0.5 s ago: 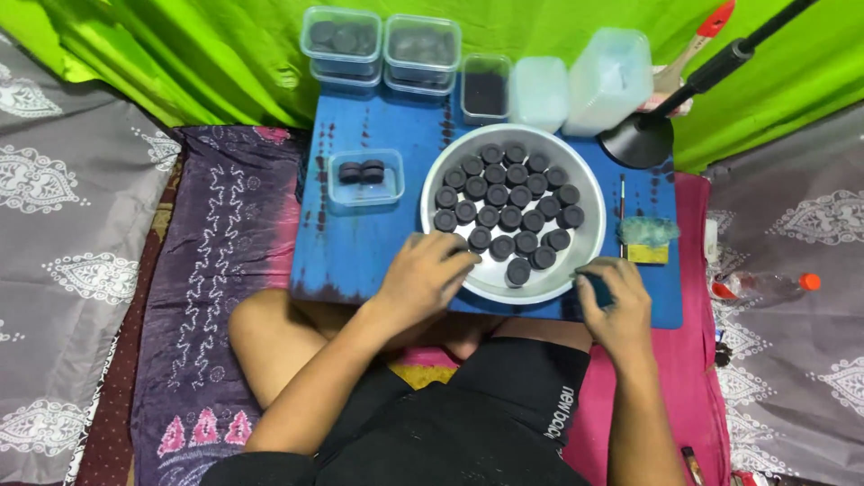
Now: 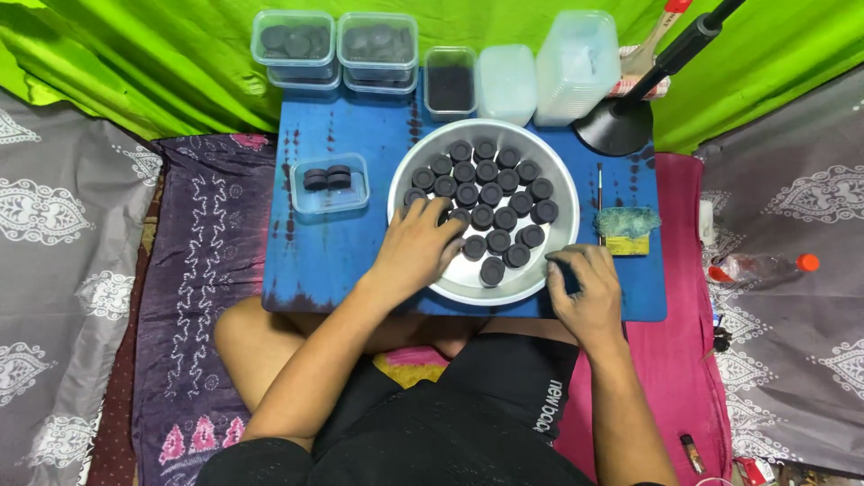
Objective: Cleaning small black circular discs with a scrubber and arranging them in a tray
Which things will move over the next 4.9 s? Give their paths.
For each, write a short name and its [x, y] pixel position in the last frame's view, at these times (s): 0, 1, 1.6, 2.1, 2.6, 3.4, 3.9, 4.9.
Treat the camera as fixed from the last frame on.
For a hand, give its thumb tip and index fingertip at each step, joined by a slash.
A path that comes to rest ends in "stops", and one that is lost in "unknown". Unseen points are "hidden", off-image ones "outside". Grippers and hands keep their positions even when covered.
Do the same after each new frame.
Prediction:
left hand: [458, 245]/[459, 230] [464, 247]/[468, 218] [452, 233]/[459, 202] [454, 222]/[465, 199] [450, 224]/[452, 210] [429, 201]/[435, 177] [447, 224]/[453, 203] [414, 230]/[418, 223]
right hand: [551, 262]/[549, 257] [514, 246]/[510, 224] [505, 239]/[492, 213] [494, 229]/[490, 210] [535, 214]/[529, 195] [500, 186]/[493, 156] [530, 184]/[519, 168] [538, 248]/[550, 234]

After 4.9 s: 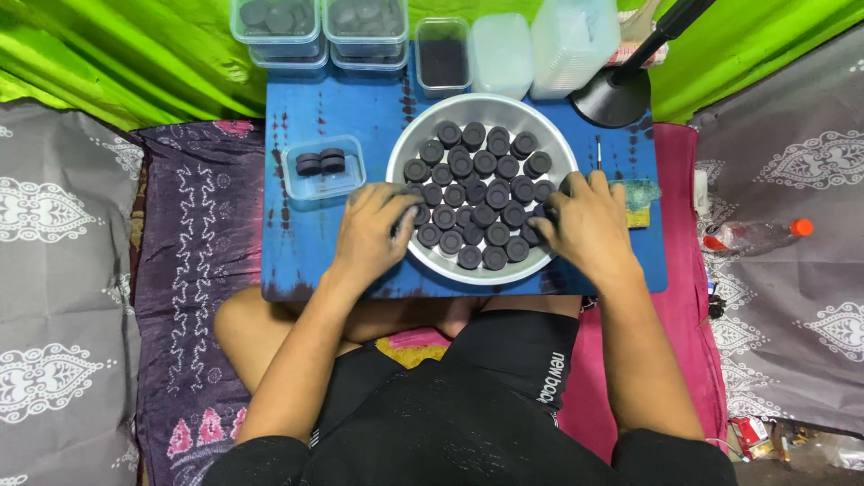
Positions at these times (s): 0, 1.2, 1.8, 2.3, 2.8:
small black circular disc: hidden [449, 260] [453, 274] [470, 294] [556, 240]
left hand: [416, 210]/[419, 203] [453, 280]/[448, 231] [449, 280]/[453, 274] [430, 265]/[431, 276] [427, 251]/[429, 257]
right hand: [540, 223]/[552, 209] [457, 273]/[466, 250] [455, 277]/[459, 265] [480, 291]/[484, 288] [540, 234]/[545, 237]

